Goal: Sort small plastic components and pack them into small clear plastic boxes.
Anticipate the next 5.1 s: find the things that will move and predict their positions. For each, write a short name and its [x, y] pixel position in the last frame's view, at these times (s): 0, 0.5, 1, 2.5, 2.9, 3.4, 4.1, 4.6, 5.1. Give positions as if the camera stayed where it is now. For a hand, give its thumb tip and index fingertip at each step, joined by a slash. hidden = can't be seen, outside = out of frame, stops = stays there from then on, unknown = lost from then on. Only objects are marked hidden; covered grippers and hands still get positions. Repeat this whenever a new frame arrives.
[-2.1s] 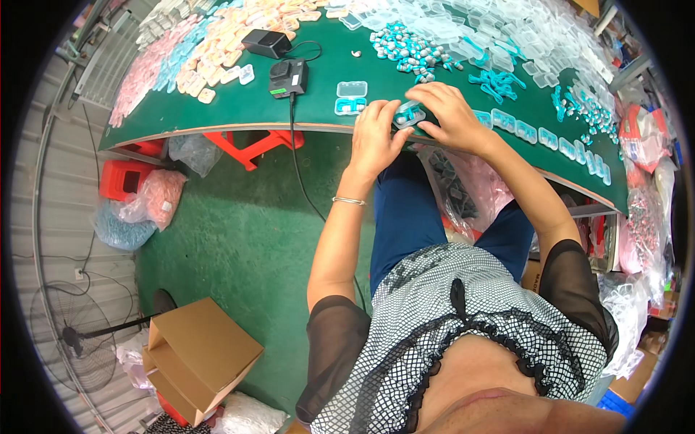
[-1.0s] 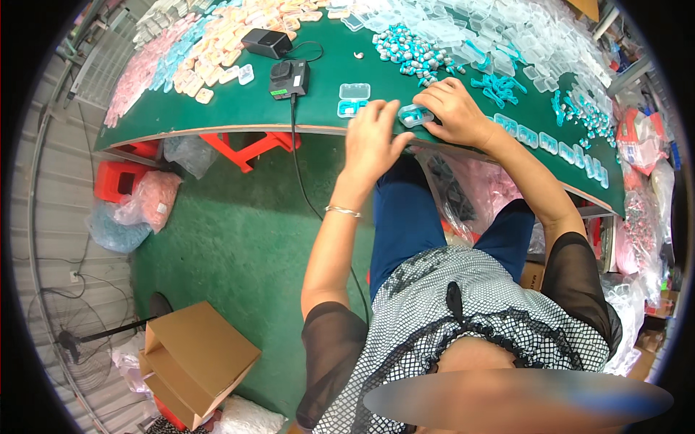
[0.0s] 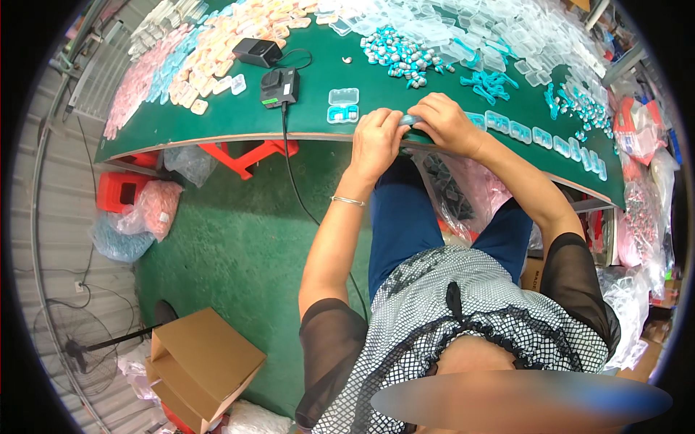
left hand: [406, 130]/[400, 114] [403, 144]/[397, 121] [342, 126]/[329, 104] [351, 117]/[343, 105] [377, 129]/[366, 105] [409, 138]/[404, 109] [404, 127]/[405, 121] [402, 120]/[399, 120] [401, 121]/[397, 119]
right hand: [418, 128]/[412, 113] [426, 129]/[418, 111] [386, 97]/[378, 86] [361, 111]/[350, 101] [377, 77]/[359, 66] [420, 84]/[409, 77] [422, 134]/[426, 132] [417, 130]/[424, 129] [417, 130]/[418, 125]

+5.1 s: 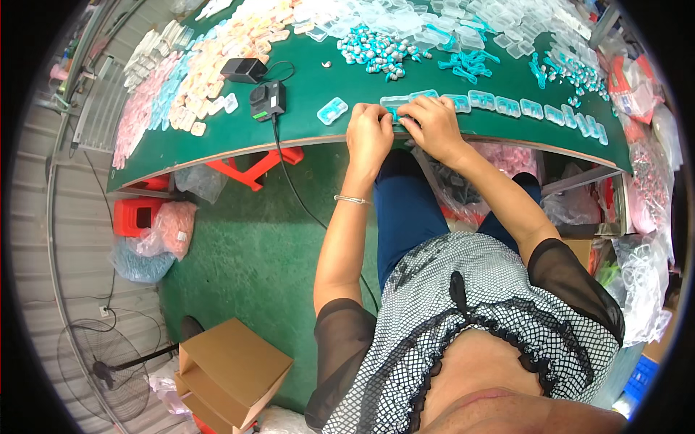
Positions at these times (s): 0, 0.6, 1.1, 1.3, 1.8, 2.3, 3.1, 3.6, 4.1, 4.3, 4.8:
clear plastic box with teal parts: [395, 111] [398, 112] [398, 112] [399, 109] [401, 110] [401, 110] [400, 111] [397, 120] [399, 120] [398, 114] [338, 101]
left hand: [387, 114]/[383, 113] [401, 115]/[398, 106] [390, 124]/[386, 103] [392, 125]/[389, 106] [393, 124]/[390, 112] [394, 125]/[391, 112] [395, 124]/[385, 100] [395, 127]/[388, 112] [396, 131]/[390, 114] [397, 126]/[391, 106] [339, 112]/[327, 96]
right hand: [403, 120]/[403, 115] [407, 115]/[404, 106] [413, 119]/[413, 114] [413, 116]/[412, 113] [415, 112]/[414, 110] [414, 111]/[411, 102] [414, 118]/[409, 108] [408, 124]/[401, 111] [416, 127]/[409, 104] [431, 121]/[427, 97] [425, 108]/[419, 87]

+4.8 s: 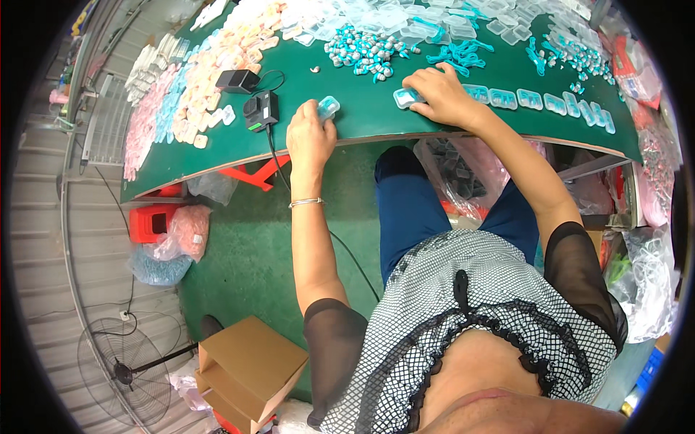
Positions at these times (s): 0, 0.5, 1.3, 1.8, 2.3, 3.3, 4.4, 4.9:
clear plastic box with teal parts: [327, 106] [407, 89] [444, 109] [457, 181] hidden hidden hidden hidden
clear plastic box with teal parts: [328, 113] [408, 94] [452, 119] [459, 184] hidden hidden hidden hidden
clear plastic box with teal parts: [408, 98] [444, 99] [463, 118] [462, 188] hidden hidden hidden hidden
stack of filled clear boxes: [476, 94] [483, 86] [495, 94] [476, 182] hidden hidden hidden hidden
left hand: [330, 117]/[316, 103] [411, 101]/[405, 72] [465, 132]/[449, 90] [461, 191]/[458, 168] [460, 205]/[458, 187] [490, 213]/[481, 211] [507, 210]/[497, 207] [507, 209]/[497, 206]
right hand: [416, 105]/[408, 84] [484, 94]/[480, 71] [494, 109]/[488, 80] [474, 192]/[473, 174] [470, 199]/[469, 197] [460, 171]/[455, 163] [465, 160]/[455, 156] [473, 159]/[467, 155]

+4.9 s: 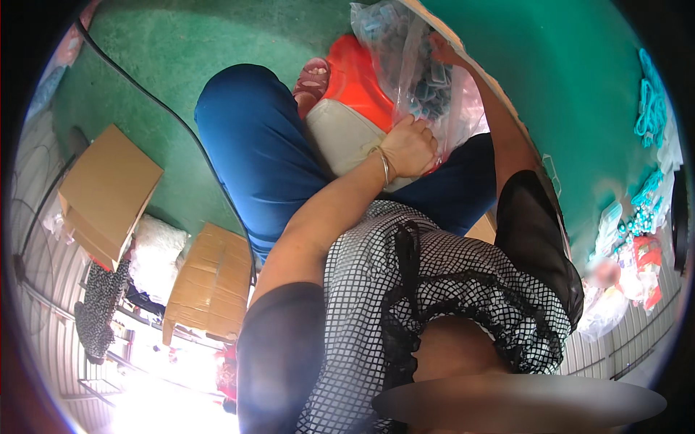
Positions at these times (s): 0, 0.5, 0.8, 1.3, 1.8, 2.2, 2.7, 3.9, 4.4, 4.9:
clear hinged plastic box: hidden hidden [426, 94] [468, 131] [537, 55] [536, 48] [539, 54] [546, 62] [542, 51] [549, 57]
teal and grey earplug: hidden hidden hidden [458, 129] [530, 52] [527, 45] [526, 45] [504, 21] stops
teal and grey earplug: hidden hidden hidden [462, 146] [533, 68] [532, 61] [537, 71] [530, 82] [525, 77] [525, 77]
bundled teal cord: hidden hidden hidden [470, 124] [539, 48] [536, 44] [540, 52] [545, 56] [538, 49] [541, 57]
left hand: [431, 158]/[422, 144] [418, 150]/[415, 136] [391, 106]/[405, 84] [447, 132]/[482, 105] [512, 52]/[531, 25] [515, 36]/[527, 13] [515, 39]/[525, 25] [500, 18]/[502, 9] [521, 38]/[526, 24] [530, 43]/[560, 35]
right hand: [436, 56]/[432, 46] [426, 80]/[425, 72] [434, 100]/[433, 94] [481, 136]/[475, 116] [543, 57]/[539, 44] [546, 47]/[556, 30] [535, 71]/[551, 71] [527, 85]/[531, 82] [537, 59]/[545, 54] [546, 65]/[549, 66]

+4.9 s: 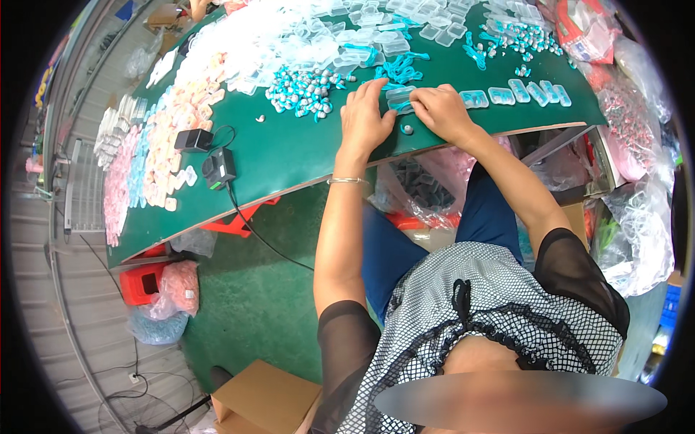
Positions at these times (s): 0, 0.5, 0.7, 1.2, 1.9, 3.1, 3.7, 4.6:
clear hinged plastic box: [401, 101] [398, 104] [398, 104] [398, 104] [397, 97] [394, 94] [393, 107] [390, 110]
teal and grey earplug: [370, 125] [369, 125] [366, 126] [368, 127] [393, 105] hidden hidden hidden
teal and grey earplug: [407, 129] [407, 129] [407, 129] [406, 132] [405, 102] hidden hidden hidden
bundled teal cord: [403, 106] [429, 111] [424, 112] hidden hidden hidden [432, 111] [389, 112]
left hand: [394, 110]/[388, 84] [366, 113]/[363, 97] [364, 133]/[363, 119] [363, 128]/[365, 119] [398, 105]/[390, 102] [397, 107]/[379, 89] [389, 122]/[374, 101] [394, 124]/[379, 103]
right hand: [412, 103]/[414, 100] [442, 103]/[443, 101] [423, 116]/[421, 110] [411, 137]/[410, 133] [409, 103]/[410, 98] [407, 96]/[402, 92] [440, 114]/[431, 101] [405, 113]/[397, 106]

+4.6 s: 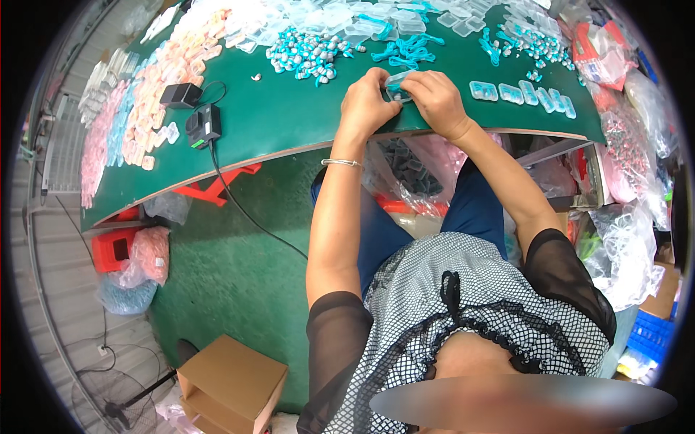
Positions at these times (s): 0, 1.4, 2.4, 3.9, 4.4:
clear hinged plastic box: [397, 87] [401, 88] [397, 90] [433, 89] [488, 89]
left hand: [397, 103]/[385, 80] [399, 99]/[384, 78] [396, 115]/[386, 96] [428, 102]/[420, 78] [481, 101]/[479, 77]
right hand: [412, 93]/[405, 84] [414, 81]/[408, 72] [411, 92]/[405, 82] [470, 107]/[465, 93] [501, 104]/[502, 81]

